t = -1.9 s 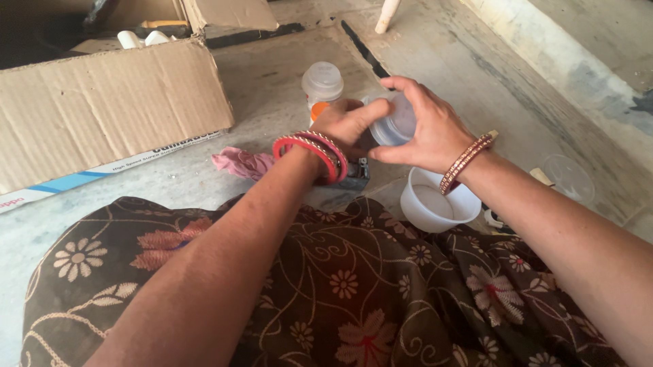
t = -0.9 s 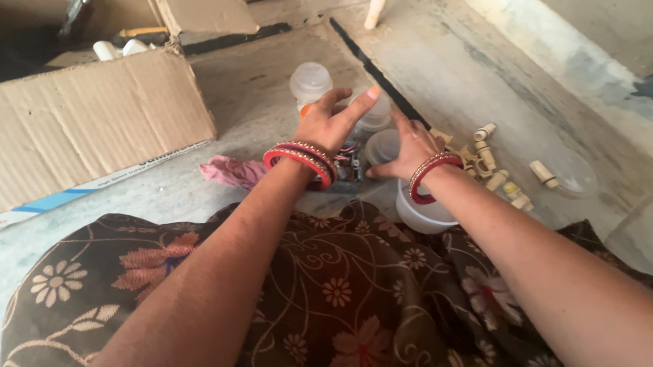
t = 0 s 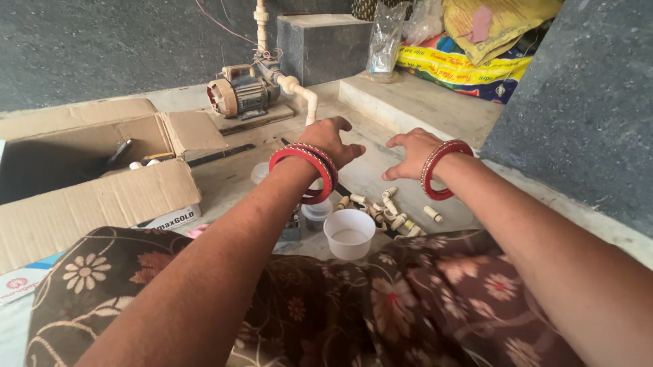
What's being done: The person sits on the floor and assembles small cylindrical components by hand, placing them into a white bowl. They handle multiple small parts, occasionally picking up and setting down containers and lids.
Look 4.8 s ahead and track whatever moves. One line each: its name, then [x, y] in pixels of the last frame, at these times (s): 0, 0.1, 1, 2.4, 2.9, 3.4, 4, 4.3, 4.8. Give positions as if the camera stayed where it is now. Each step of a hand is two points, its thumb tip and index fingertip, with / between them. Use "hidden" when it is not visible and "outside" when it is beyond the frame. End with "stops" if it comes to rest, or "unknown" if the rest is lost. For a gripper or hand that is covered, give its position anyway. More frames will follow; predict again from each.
white plastic bowl: [349, 233] [349, 233] [349, 233] [377, 231] [374, 234] stops
white pipe clip with nail: hidden hidden hidden hidden [407, 238] [406, 229] [400, 211] [384, 204] [375, 217]
left hand: [360, 152]/[344, 130] [361, 154]/[345, 130] [391, 217]/[386, 204] [375, 246]/[380, 244] [373, 235]/[373, 228] [369, 223]/[368, 217] [367, 223]/[366, 218] [372, 211]/[370, 209] [368, 217]/[371, 220]
right hand: [387, 181]/[390, 145] [386, 182]/[389, 148] [408, 243]/[401, 233] [403, 244]/[403, 229] [410, 252]/[412, 237] [407, 242]/[412, 233] [404, 225]/[406, 215] [387, 219]/[387, 212] [380, 228]/[377, 225]

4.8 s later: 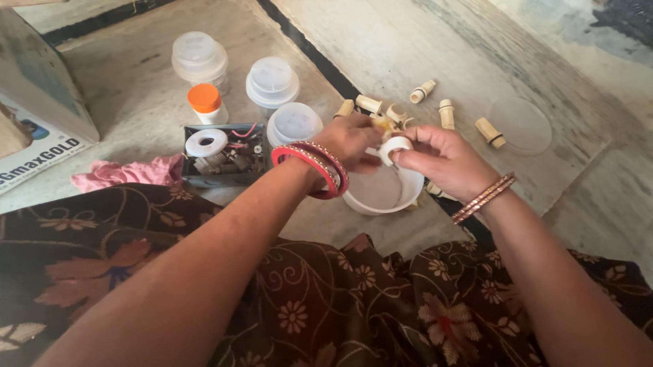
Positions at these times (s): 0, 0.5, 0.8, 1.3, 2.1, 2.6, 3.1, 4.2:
white pipe clip with nail: [395, 149] [386, 198] stops
cream threaded plug: [380, 124] [376, 135] [393, 134] [364, 194] stops
cream threaded plug: [419, 201] [419, 201] [419, 201] [419, 201] [432, 202] [375, 173] stops
cream plug with black ring: [437, 191] [437, 191] [437, 191] [437, 191] [437, 191] [437, 191] [435, 198] [382, 165]
left hand: [376, 133]/[380, 133] [372, 120]/[366, 121] [392, 144]/[379, 138] [392, 149]/[376, 141] [385, 160]/[384, 146] [368, 141]/[378, 119] [376, 152]/[382, 137] [377, 138]/[383, 112]
right hand: [398, 158]/[391, 147] [390, 167]/[392, 138] [399, 164]/[400, 130] [434, 163]/[434, 152] [425, 182]/[434, 170] [419, 150]/[419, 139] [440, 212]/[436, 189] [433, 159]/[434, 132]

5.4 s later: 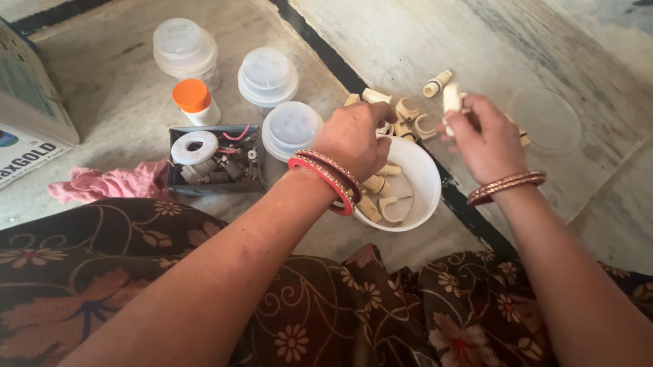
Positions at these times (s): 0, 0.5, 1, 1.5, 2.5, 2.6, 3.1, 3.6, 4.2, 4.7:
cream plug with black ring: [452, 104] [356, 221] stops
cream pipe clip with nail: hidden hidden hidden hidden hidden hidden hidden hidden [446, 198] [452, 184]
left hand: [387, 141]/[391, 119] [384, 136]/[391, 113] [382, 130]/[390, 109] [369, 136]/[378, 132] [357, 140]/[357, 141] [360, 136]/[363, 139] [366, 167]/[386, 138] [367, 189]/[383, 155] [361, 179]/[377, 152] [364, 177]/[378, 154]
right hand: [450, 117]/[449, 113] [434, 130]/[415, 119] [425, 132]/[417, 112] [429, 143]/[419, 125] [427, 168]/[426, 148] [435, 167]/[436, 152] [458, 190]/[461, 171] [452, 217]/[454, 192] [451, 212]/[451, 196] [455, 198]/[458, 181]

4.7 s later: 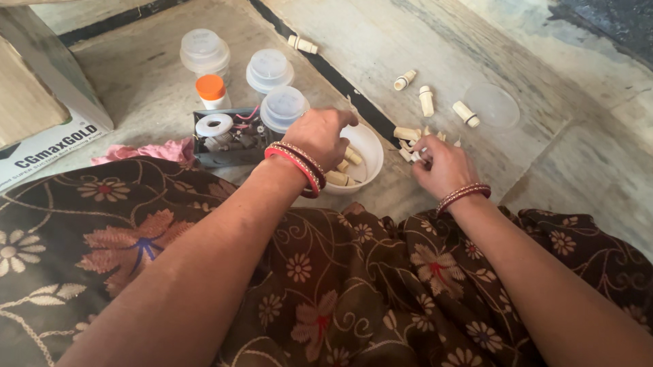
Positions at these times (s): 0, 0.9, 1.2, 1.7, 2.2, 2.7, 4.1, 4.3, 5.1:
cream pipe clip with nail: [416, 156] [358, 130] [357, 159] [357, 159] [357, 159] [357, 159] hidden hidden hidden
white pipe clip with nail: hidden hidden hidden [424, 144] [427, 152] hidden [420, 123] [396, 123] [348, 151]
cream threaded plug: hidden hidden hidden hidden [419, 156] [420, 141] [438, 110] [415, 112] [396, 120]
left hand: [341, 141]/[352, 123] [336, 130]/[348, 104] [339, 132]/[351, 113] [343, 134]/[353, 117] [342, 136]/[353, 119] [340, 135]/[354, 120] [366, 140]/[361, 115] [376, 143]/[368, 113] [357, 160]/[356, 127]
right hand: [418, 164]/[419, 149] [371, 144]/[370, 133] [407, 132]/[400, 115] [416, 162]/[421, 132] [413, 167]/[423, 139] [415, 150]/[424, 133] [431, 117]/[431, 107] [408, 123]/[404, 108] [389, 134]/[387, 113]

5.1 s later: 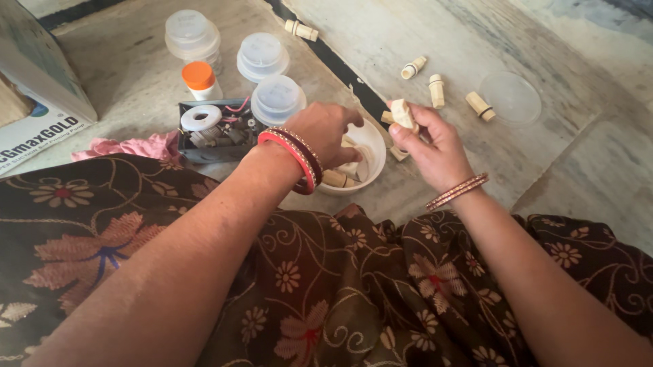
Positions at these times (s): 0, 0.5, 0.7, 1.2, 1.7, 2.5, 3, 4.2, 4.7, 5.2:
cream threaded plug: [402, 114] [384, 135] [384, 144] [350, 128] hidden hidden hidden hidden hidden hidden
cream pipe clip with nail: hidden hidden hidden hidden hidden [411, 137] [409, 133] [379, 117] [382, 116] [376, 115]
left hand: [359, 158]/[358, 122] [389, 139]/[376, 121] [385, 140]/[372, 126] [358, 113]/[353, 106] [347, 130]/[345, 121] [372, 120]/[369, 106] [366, 126]/[366, 113] [392, 138]/[380, 95] [384, 128]/[380, 104] [380, 123]/[380, 103]
right hand: [394, 130]/[392, 106] [374, 155]/[380, 113] [370, 160]/[379, 116] [378, 155]/[385, 119] [384, 147]/[388, 117] [396, 145]/[405, 115] [397, 154]/[406, 115] [396, 113]/[395, 104] stops

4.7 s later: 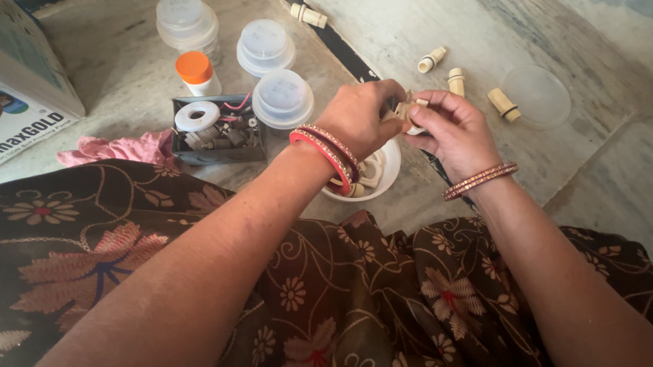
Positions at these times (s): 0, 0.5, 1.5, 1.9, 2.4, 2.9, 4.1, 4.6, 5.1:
cream pipe clip with nail: [402, 112] [396, 110] [376, 87] [363, 65] [366, 71] [378, 79] [357, 69] [383, 123] [364, 141]
white pipe clip with nail: [417, 114] [413, 111] [420, 96] [380, 132] [359, 158] [358, 163] hidden hidden hidden
left hand: [405, 126]/[401, 98] [401, 121]/[401, 98] [373, 91]/[380, 73] [362, 71]/[361, 48] [370, 80]/[364, 62] [381, 85]/[376, 66] [371, 79]/[361, 51] [387, 117]/[382, 75] [393, 70]/[359, 63]
right hand: [417, 110]/[417, 100] [420, 110]/[417, 98] [430, 107]/[426, 95] [386, 140]/[382, 132] [367, 174]/[364, 164] [381, 124]/[398, 89] [368, 157]/[367, 141] [376, 136]/[392, 110] [372, 154]/[377, 136]

